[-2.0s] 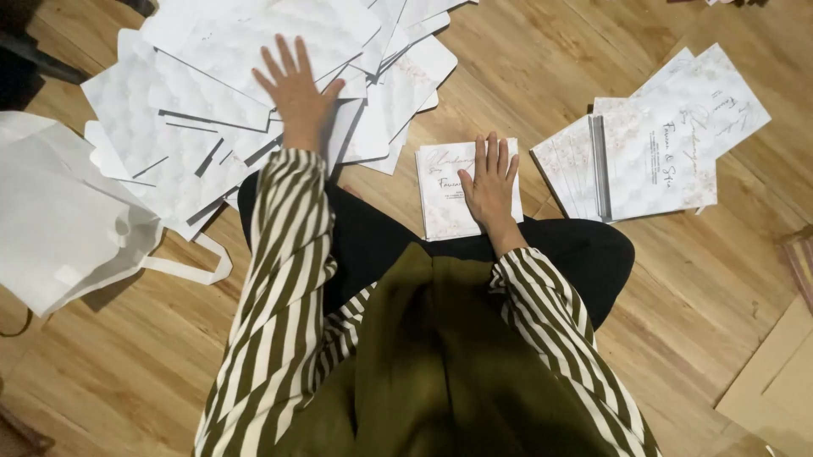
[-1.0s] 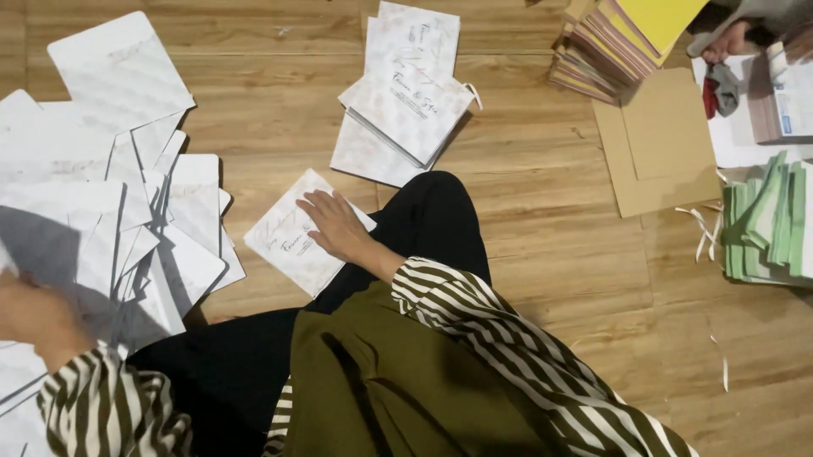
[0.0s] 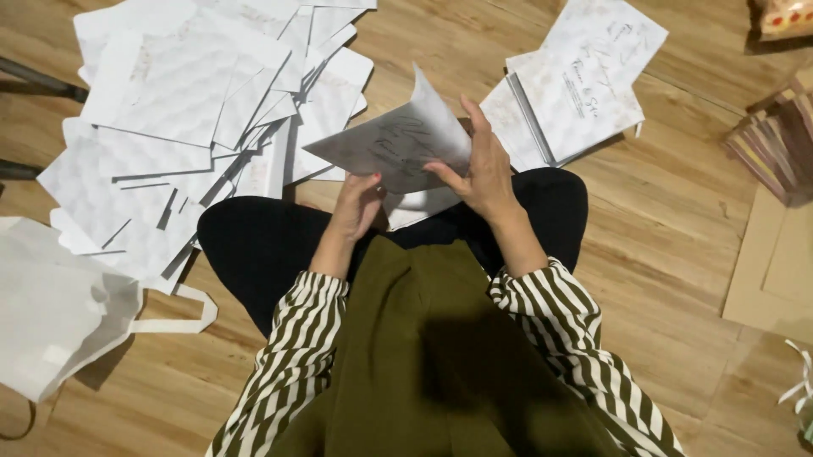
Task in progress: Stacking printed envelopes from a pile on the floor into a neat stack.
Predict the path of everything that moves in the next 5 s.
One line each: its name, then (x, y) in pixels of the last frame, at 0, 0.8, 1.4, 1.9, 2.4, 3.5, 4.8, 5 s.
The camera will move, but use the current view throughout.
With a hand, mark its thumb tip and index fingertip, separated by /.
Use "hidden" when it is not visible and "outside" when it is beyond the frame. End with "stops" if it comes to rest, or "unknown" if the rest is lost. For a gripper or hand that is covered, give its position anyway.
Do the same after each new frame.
white printed invitation card: (394, 142) (391, 157) (377, 151) (375, 142) (373, 124) (381, 125) stops
white printed invitation card: (165, 86) (165, 86) (165, 86) (165, 86) (165, 86) (154, 99) (387, 159) (389, 157)
left hand: (379, 170)/(379, 145) (406, 162)/(410, 151) (407, 164)/(407, 161) (393, 163)/(391, 162) (354, 132)/(356, 127) (201, 120)/(165, 109) (400, 191)/(396, 176) (367, 194)/(308, 172)
right hand: (421, 165)/(465, 97) (425, 160)/(429, 148) (421, 163)/(430, 160) (457, 156)/(464, 158) (463, 111)/(462, 111) (382, 166)/(389, 128) (423, 158)/(430, 134) (421, 157)/(421, 144)

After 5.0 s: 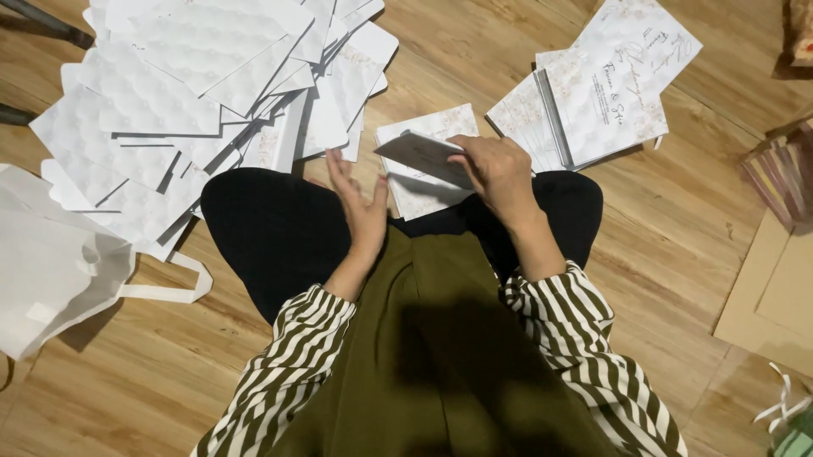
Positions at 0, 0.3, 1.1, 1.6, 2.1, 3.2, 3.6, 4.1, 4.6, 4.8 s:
white printed invitation card: (429, 157) (429, 175) (418, 136) (424, 129) (424, 129) (424, 129) (424, 129) (424, 129) hidden hidden
white printed invitation card: (216, 44) (216, 44) (216, 44) (216, 44) (290, 20) (429, 148) (434, 154) (447, 161) (442, 141) (433, 152)
left hand: (381, 182)/(323, 150) (431, 168)/(431, 163) (388, 123)/(379, 118) (228, 59)/(179, 38) (266, 86)/(262, 61) (428, 143)/(423, 115) (429, 147)/(425, 141) (416, 149)/(410, 148) (393, 108)/(387, 112) (388, 128)/(381, 136)
right hand: (448, 155)/(450, 141) (440, 164)/(443, 165) (408, 156)/(424, 112) (406, 162)/(421, 121) (421, 104)/(465, 55) (450, 150)/(453, 135) (444, 148)/(447, 141) (487, 152)/(490, 153) (483, 79)/(494, 70) (399, 148)/(421, 109)

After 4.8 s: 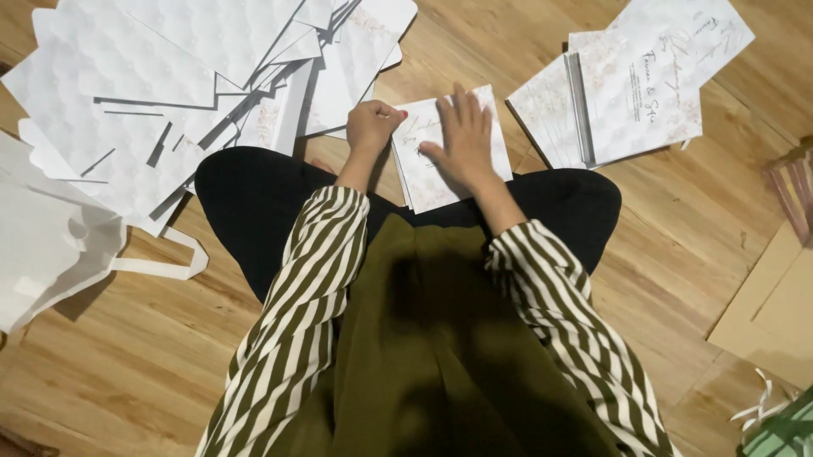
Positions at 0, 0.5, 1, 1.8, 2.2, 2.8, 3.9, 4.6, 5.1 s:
white printed invitation card: (159, 58) (159, 58) (330, 18) (448, 171) (452, 186) (476, 164) (453, 204) stops
white printed invitation card: hidden hidden (162, 54) (162, 54) (162, 54) (162, 54) (148, 50) (485, 144) (488, 184)
left hand: (403, 115)/(394, 124) (285, 44)/outside (282, 65)/(293, 45) (453, 159)/(450, 129) (447, 162)/(441, 160) (424, 115)/(422, 116) (214, 81)/(176, 34) (406, 154)/(425, 141) (473, 166)/(475, 134)
right hand: (414, 144)/(441, 98) (409, 153)/(429, 110) (428, 121)/(472, 72) (458, 160)/(463, 144) (466, 163)/(468, 160) (526, 85)/(537, 63) (413, 173)/(433, 126) (457, 158)/(497, 86) (478, 180)/(484, 153)

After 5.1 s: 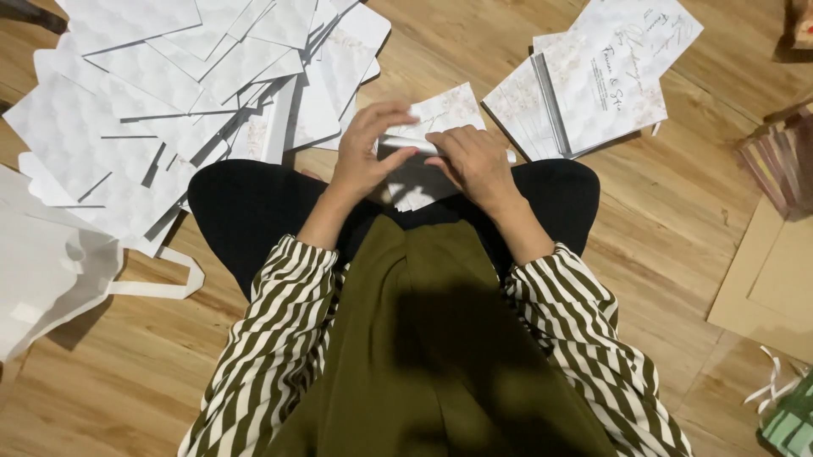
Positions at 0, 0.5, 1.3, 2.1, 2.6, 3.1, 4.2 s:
white printed invitation card: (419, 152) (423, 157) (423, 138) (411, 129) stops
white printed invitation card: (133, 19) (133, 19) (133, 19) (93, 9) outside (441, 155) (441, 179)
left hand: (420, 148)/(416, 119) (421, 151)/(418, 151) (375, 122)/(378, 122) (163, 7)/(124, 10) (161, 23)/outside (407, 177)/(410, 156) (406, 166)/(399, 164)
right hand: (426, 160)/(428, 136) (427, 152)/(431, 150) (395, 144)/(412, 93) (381, 157)/(393, 109) (391, 141)/(426, 82) (437, 167)/(451, 114) (489, 167)/(493, 168)

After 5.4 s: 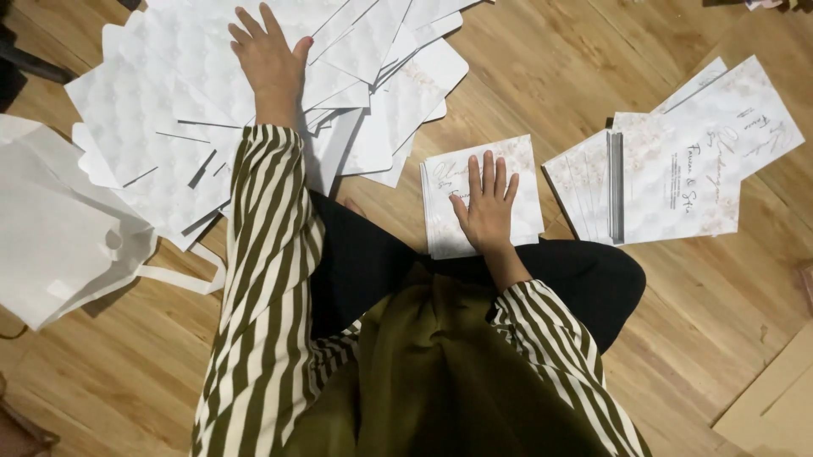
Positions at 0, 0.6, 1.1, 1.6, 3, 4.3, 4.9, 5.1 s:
white printed invitation card: (260, 32) (397, 80) (471, 203) (499, 258) (498, 236) (556, 292) stops
white printed invitation card: hidden hidden hidden hidden hidden outside (396, 189) (399, 190)
white printed invitation card: hidden hidden hidden hidden hidden hidden (377, 237) (378, 277)
left hand: (306, 34)/(261, 4) (345, 142)/(340, 124) (429, 216)/(413, 178) (484, 226)/(490, 216) (454, 180)/(451, 177) (309, 38)/(309, 22) (324, 229)/(330, 208) (339, 217)/(338, 201)
right hand: (451, 195)/(474, 158) (480, 185)/(530, 148) (498, 227)/(518, 203) (502, 235)/(510, 215) (590, 181)/(592, 187) (452, 197)/(475, 160) (448, 191)/(453, 187) (469, 200)/(471, 199)

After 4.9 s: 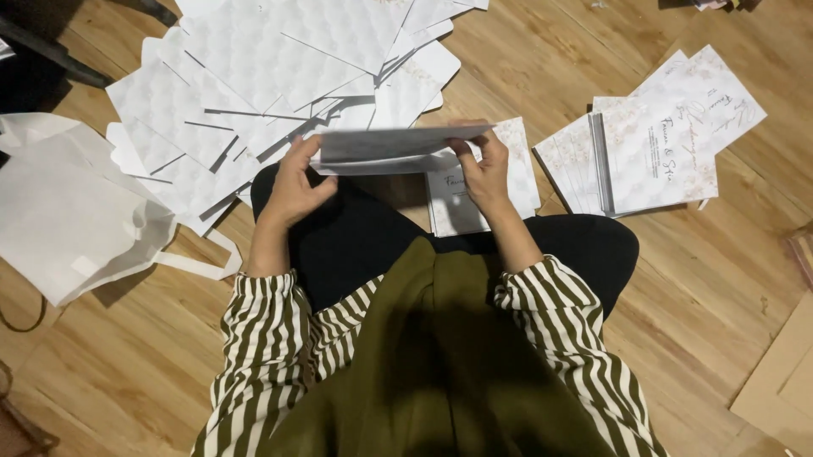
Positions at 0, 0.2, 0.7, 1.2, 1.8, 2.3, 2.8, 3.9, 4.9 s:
white printed invitation card: (400, 140) (404, 134) (501, 182) (491, 197) (499, 203) (534, 182) (496, 173) (515, 152) (515, 152)
white printed invitation card: (387, 165) (391, 189) (416, 160) (416, 160) (416, 160) (408, 161) (381, 94) (511, 185) (531, 192)
left hand: (337, 175)/(343, 154) (352, 156)/(351, 142) (483, 195)/(484, 184) (482, 196)/(461, 157) (475, 190)/(471, 187) (448, 232)/(456, 148) (353, 120)/(363, 99) (498, 200)/(499, 166) (501, 182)/(497, 180)
right hand: (447, 137)/(451, 134) (466, 135)/(467, 135) (487, 202)/(511, 158) (497, 205)/(501, 180) (544, 198)/(545, 201) (621, 165)/(609, 166) (558, 125)/(557, 116) (504, 200)/(512, 177) (567, 192)/(571, 197)

